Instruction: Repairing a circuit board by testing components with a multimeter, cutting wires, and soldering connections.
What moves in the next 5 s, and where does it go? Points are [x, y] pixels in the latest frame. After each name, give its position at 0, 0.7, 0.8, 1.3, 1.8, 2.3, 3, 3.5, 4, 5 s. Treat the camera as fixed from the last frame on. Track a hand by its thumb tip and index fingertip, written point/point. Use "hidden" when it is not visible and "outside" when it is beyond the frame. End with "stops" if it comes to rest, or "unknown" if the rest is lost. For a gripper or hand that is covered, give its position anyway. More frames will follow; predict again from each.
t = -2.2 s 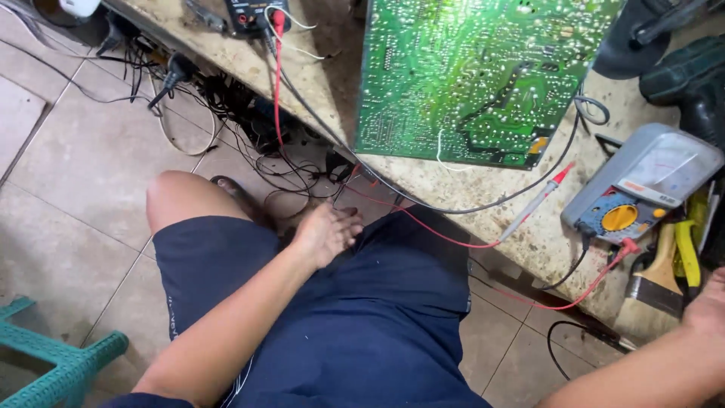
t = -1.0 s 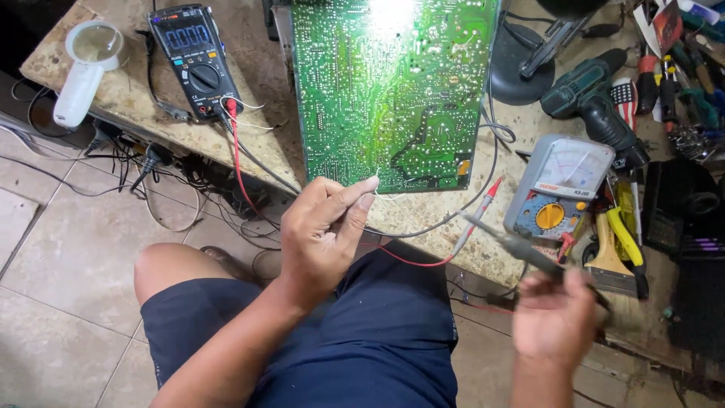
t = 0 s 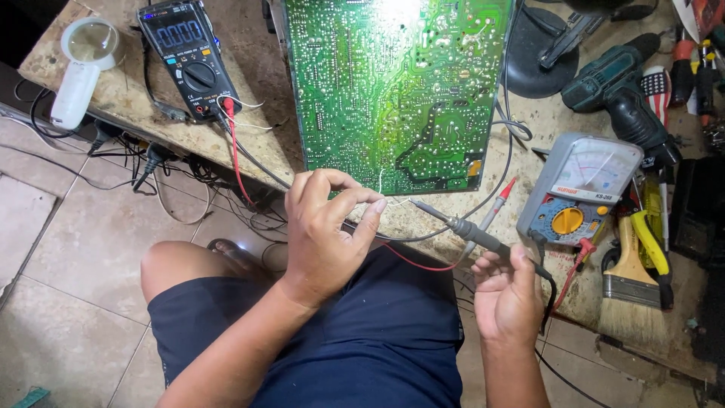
grey soldering iron: [476, 236] [477, 236] [477, 236] [477, 235] [477, 235] [476, 235] [477, 234] [476, 234] [477, 234] outside
thin solder wire: [392, 202] [395, 203] [394, 203] [393, 202] [393, 202] [395, 201] [395, 201] [394, 201] [395, 201] [320, 230]
left hand: [379, 200]/[376, 201] [384, 202]/[379, 202] [383, 201]/[378, 202] [382, 200]/[378, 202] [383, 201]/[379, 200] [384, 201]/[380, 202] [384, 201]/[381, 201] [385, 201]/[382, 201] [385, 201]/[384, 201] [307, 232]/[308, 225]
right hand: [518, 249]/[509, 249] [517, 249]/[506, 250] [517, 248]/[507, 248] [517, 248]/[510, 244] [518, 248]/[508, 247] [519, 248]/[507, 247] [519, 247]/[506, 249] [519, 247]/[506, 248] [520, 247]/[507, 247] outside

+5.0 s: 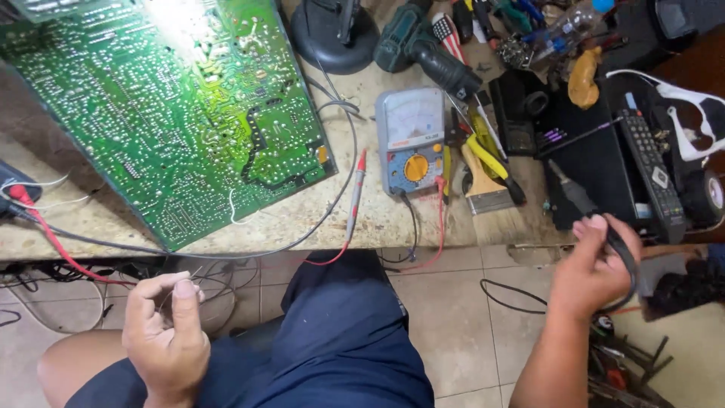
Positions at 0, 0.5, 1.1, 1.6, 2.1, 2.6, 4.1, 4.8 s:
grey soldering iron: [585, 204] [547, 140] [450, 157] [436, 154] [392, 141] [309, 135] [242, 156] [238, 157]
short white wire: [232, 218] [232, 218] [232, 218] [228, 203] [217, 202] [196, 189] stops
thin solder wire: [195, 273] [170, 273] hidden hidden hidden [202, 305] [200, 304] [194, 310]
left hand: [180, 282]/[179, 274] [154, 293]/[170, 291] [227, 248]/[212, 230] [235, 220]/[237, 212] [190, 199]/[187, 207] [156, 190]/[154, 183] stops
right hand: [600, 218]/[600, 215] [567, 195]/[563, 181] [478, 192]/[487, 165] [464, 183]/[471, 163] [411, 163]/[421, 141] [335, 145]/[347, 127] [260, 155]/[261, 139] [258, 154]/[259, 139]

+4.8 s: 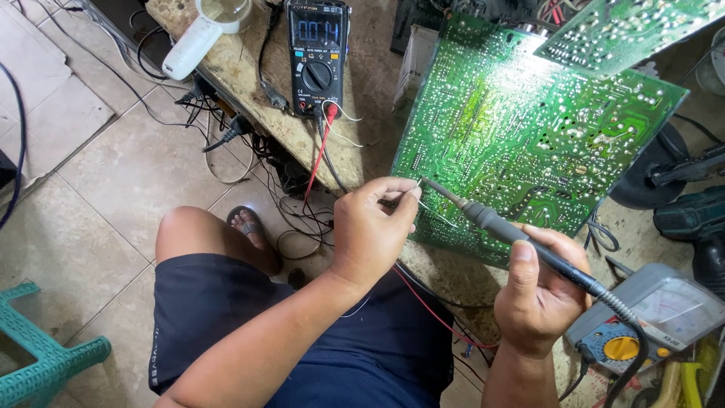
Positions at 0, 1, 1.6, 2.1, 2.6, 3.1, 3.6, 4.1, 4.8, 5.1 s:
grey soldering iron: [501, 229] [502, 229] [500, 227] [518, 231] [509, 231] [502, 229] [502, 229] [512, 232] [524, 233] [530, 237]
right hand: [525, 246]/[532, 232] [526, 246]/[534, 233] [525, 246]/[533, 232] [546, 251]/[556, 240] [536, 249]/[543, 236] [526, 246]/[533, 233] [528, 247]/[534, 233] [540, 251]/[549, 238] [552, 253]/[560, 242] [559, 258]/[568, 246]

